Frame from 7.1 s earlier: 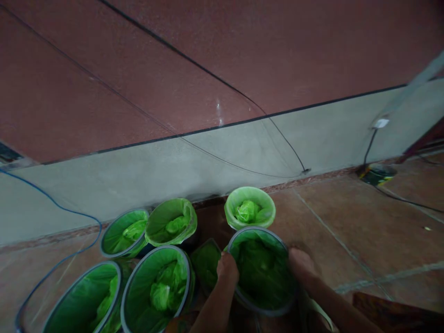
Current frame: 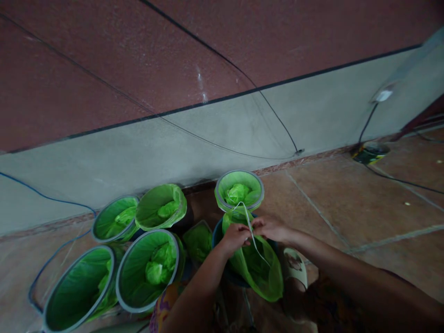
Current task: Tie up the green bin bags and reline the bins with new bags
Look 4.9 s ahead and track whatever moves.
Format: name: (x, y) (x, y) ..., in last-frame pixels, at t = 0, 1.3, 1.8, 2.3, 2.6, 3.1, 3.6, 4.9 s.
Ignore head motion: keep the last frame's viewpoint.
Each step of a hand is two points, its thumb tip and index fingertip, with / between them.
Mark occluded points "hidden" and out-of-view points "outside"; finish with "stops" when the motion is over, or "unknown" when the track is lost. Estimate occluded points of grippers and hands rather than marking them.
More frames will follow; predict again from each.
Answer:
green bin bag with white drawstring: (253, 254) (249, 241) (247, 245) (247, 247) (249, 246) (247, 242) (246, 248) (249, 247)
left hand: (253, 235)/(254, 236) (233, 212)/(234, 214) (238, 208)/(241, 201) (242, 219)/(246, 212) (253, 220)/(254, 222) (238, 212)/(240, 218) (240, 215)/(242, 220) (247, 225)/(251, 225)
right hand: (252, 236)/(250, 235) (264, 213)/(262, 216) (247, 204)/(246, 208) (244, 203)/(247, 211) (250, 201)/(256, 209) (259, 191)/(259, 191) (252, 230)/(259, 237) (250, 214)/(246, 218)

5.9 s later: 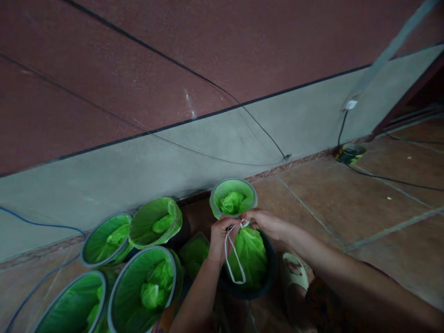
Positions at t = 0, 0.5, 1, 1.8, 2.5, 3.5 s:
left hand: (242, 224)/(243, 227) (239, 226)/(242, 228) (238, 226)/(243, 229) (230, 215)/(228, 230) (243, 224)/(243, 233) (235, 226)/(237, 217)
right hand: (245, 220)/(244, 224) (262, 185)/(262, 194) (242, 229)/(240, 231) (239, 227)/(249, 234) (236, 219)/(233, 225) (241, 227)/(244, 232)

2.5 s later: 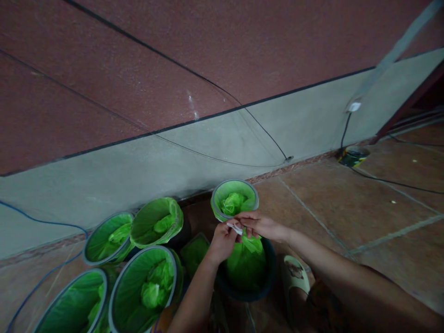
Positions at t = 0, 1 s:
left hand: (245, 225)/(244, 234) (236, 226)/(239, 218)
right hand: (237, 219)/(234, 225) (242, 228)/(245, 233)

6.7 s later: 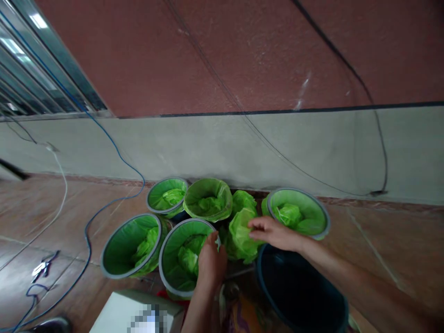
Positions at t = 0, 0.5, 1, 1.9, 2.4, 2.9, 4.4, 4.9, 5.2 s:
empty green bin bag: (243, 234) hidden hidden (333, 267) (350, 262) (377, 248) (377, 265) (430, 263) (416, 251)
left hand: (220, 244)/(219, 232) (245, 249)/(241, 236) (256, 250)/(252, 246) (287, 219)/(284, 216) (277, 215)/(270, 217) (365, 273)/(340, 225) (313, 256)/(309, 250) (345, 260)/(324, 245) (354, 266)/(334, 257)

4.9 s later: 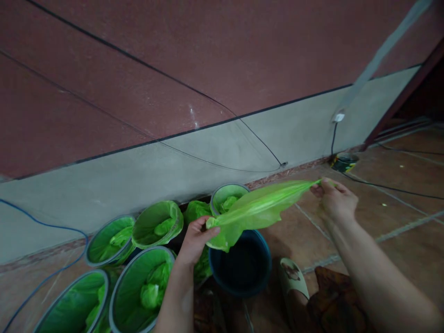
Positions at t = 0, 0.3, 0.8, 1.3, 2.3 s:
empty green bin bag: (258, 209) (261, 204) (262, 190) (265, 198) (287, 242)
left hand: (220, 230)/(217, 225) (222, 232)/(219, 231) (231, 222)/(236, 223) (234, 227)/(240, 217) (197, 256)/(199, 233)

